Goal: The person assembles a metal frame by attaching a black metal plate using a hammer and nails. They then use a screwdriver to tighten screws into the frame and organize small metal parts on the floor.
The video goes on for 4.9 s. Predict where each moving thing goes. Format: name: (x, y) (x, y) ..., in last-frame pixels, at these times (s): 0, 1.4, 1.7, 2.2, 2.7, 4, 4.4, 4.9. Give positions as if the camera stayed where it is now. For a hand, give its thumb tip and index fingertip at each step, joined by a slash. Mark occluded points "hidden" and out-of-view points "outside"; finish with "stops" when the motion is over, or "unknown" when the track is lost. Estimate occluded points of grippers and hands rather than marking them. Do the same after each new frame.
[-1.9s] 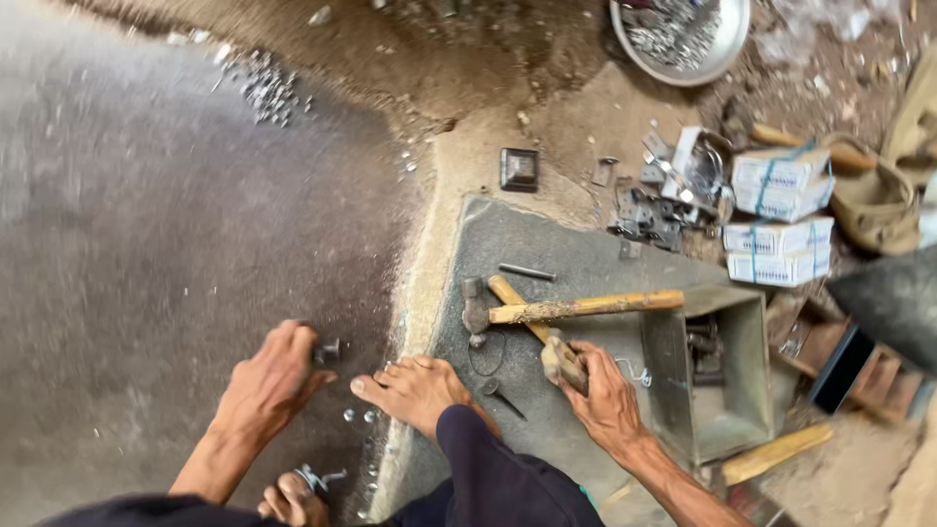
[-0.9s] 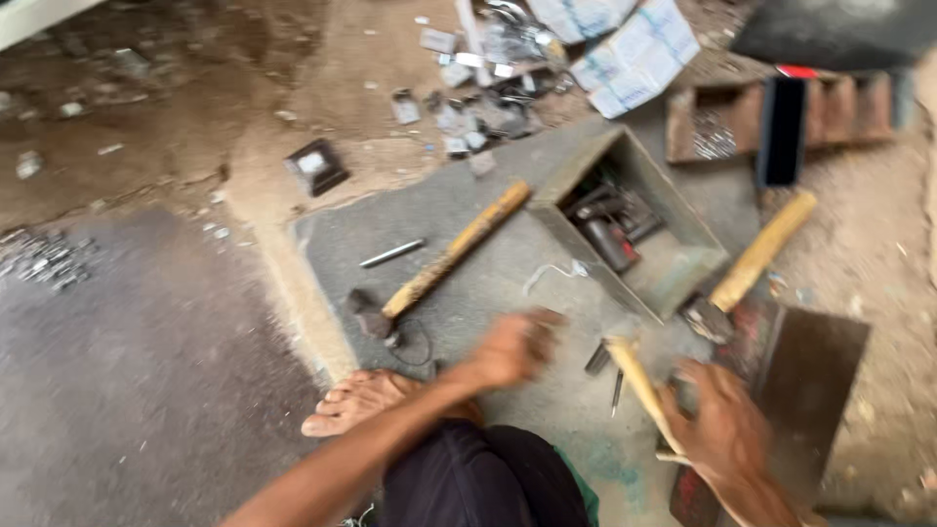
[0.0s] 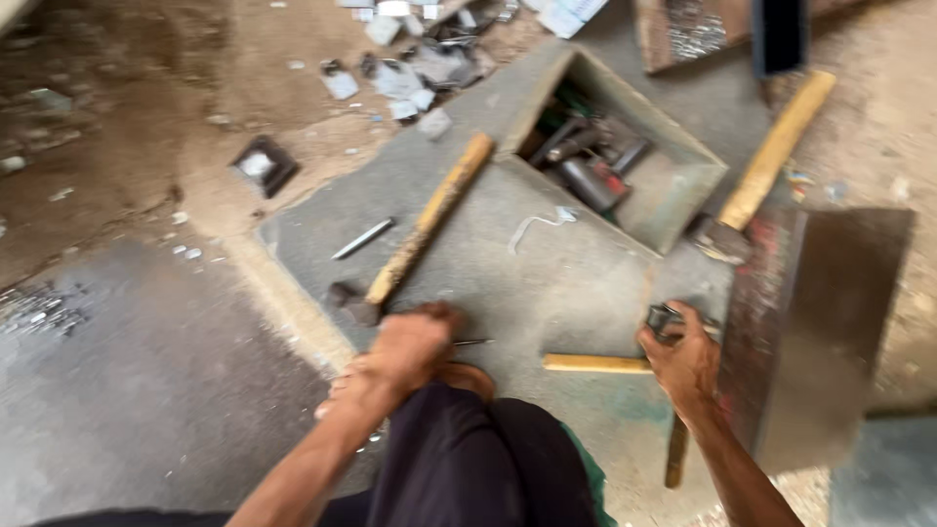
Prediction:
slim steel rod: (363, 239) (137, 274) (148, 375) stops
left hand: (427, 342)/(445, 325) (112, 303)/(98, 294) (208, 300)/(214, 279) (109, 343)/(110, 318) outside outside outside outside
right hand: (633, 330)/(664, 304) (256, 277)/(281, 274) (220, 271)/(229, 276) (501, 179)/(530, 126) (204, 479)/(161, 459) outside outside outside

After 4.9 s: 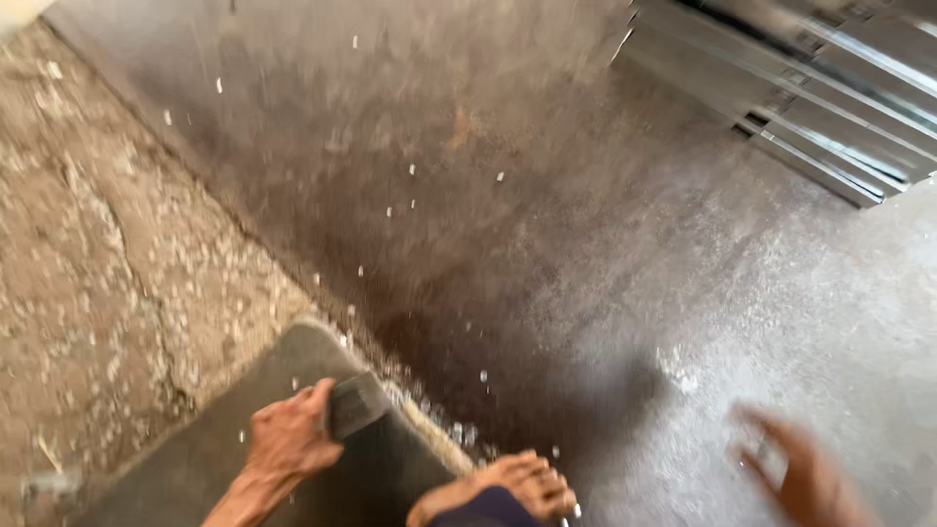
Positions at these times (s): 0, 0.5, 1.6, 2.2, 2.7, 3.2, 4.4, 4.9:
rectangular steel block: (340, 411) (355, 424) hidden hidden hidden hidden hidden hidden
shiny rectangular sheet-metal tray: hidden hidden outside outside (651, 315) stops
left hand: (336, 432)/(334, 385) (388, 391)/(364, 390) (596, 473)/(594, 446) outside outside outside outside outside
right hand: (730, 448)/(733, 409) (340, 266)/(328, 231) outside unknown

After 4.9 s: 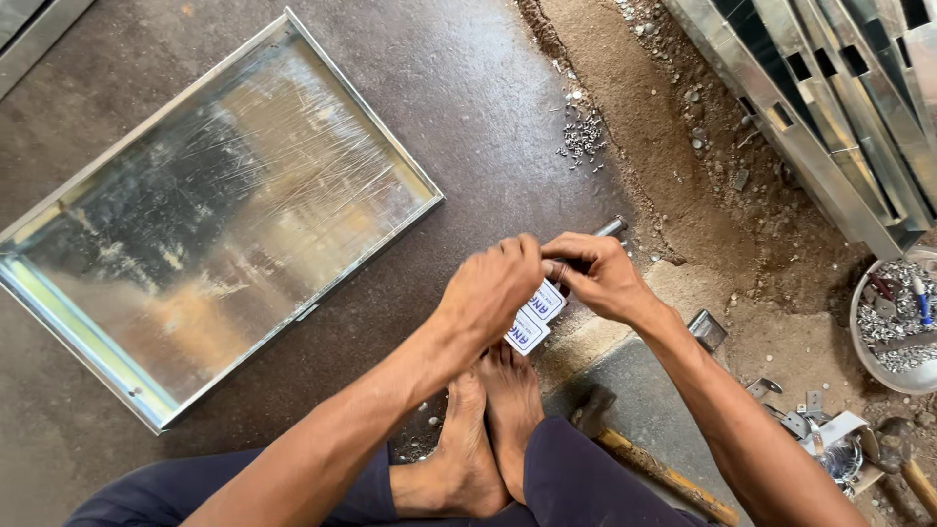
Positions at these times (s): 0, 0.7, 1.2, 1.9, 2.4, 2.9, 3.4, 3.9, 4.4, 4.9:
small white cardboard box: (537, 294) (473, 320) (724, 322) (623, 323) (709, 366) hidden hidden hidden hidden hidden
small white cardboard box: (520, 326) (462, 339) (520, 331) (520, 331) (520, 331) (559, 329) (643, 387) (614, 376) (886, 367) (825, 353)
bunch of black metal plates: hidden hidden hidden hidden hidden hidden hidden (571, 361) (802, 346) (686, 261)
left hand: (513, 269)/(512, 255) (441, 286)/(453, 253) (582, 314)/(577, 253) (595, 347)/(555, 260) (618, 366)/(613, 305) (574, 345)/(545, 285) (556, 308)/(628, 343) (611, 340)/(624, 334) (604, 300)/(593, 284) (554, 322)/(555, 309)
right hand: (544, 268)/(536, 256) (537, 341)/(460, 261) (672, 385)/(679, 250) (656, 246)/(686, 193) (724, 380)/(725, 332) (580, 413)/(632, 308) (643, 456)/(677, 345) outside (875, 362)/(847, 310) (747, 361)/(844, 332)

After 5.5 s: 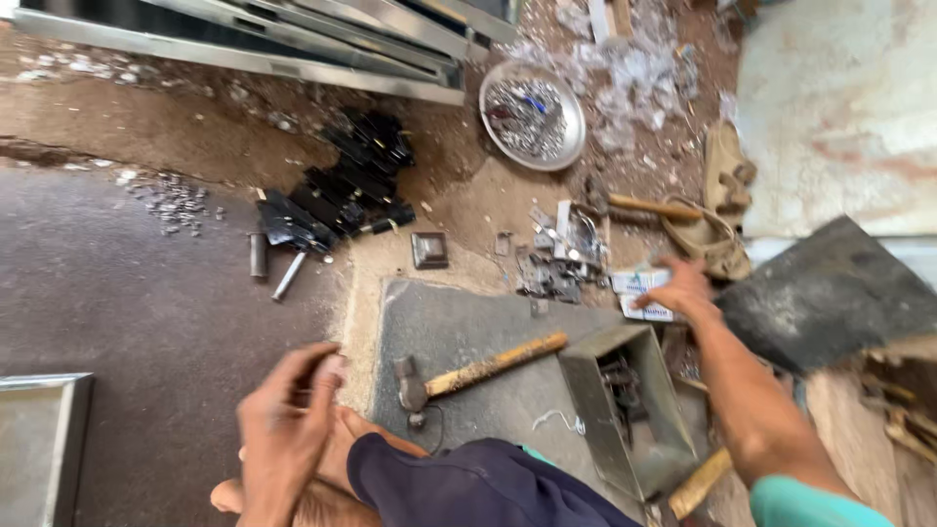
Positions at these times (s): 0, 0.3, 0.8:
white boxes tied with blue string: (644, 294) (651, 295) (172, 429)
left hand: (333, 368)/(330, 350) (350, 381)/(344, 363) (207, 409)/(174, 404)
right hand: (641, 306)/(666, 263) (657, 318)/(663, 264) (250, 408)/(238, 346)

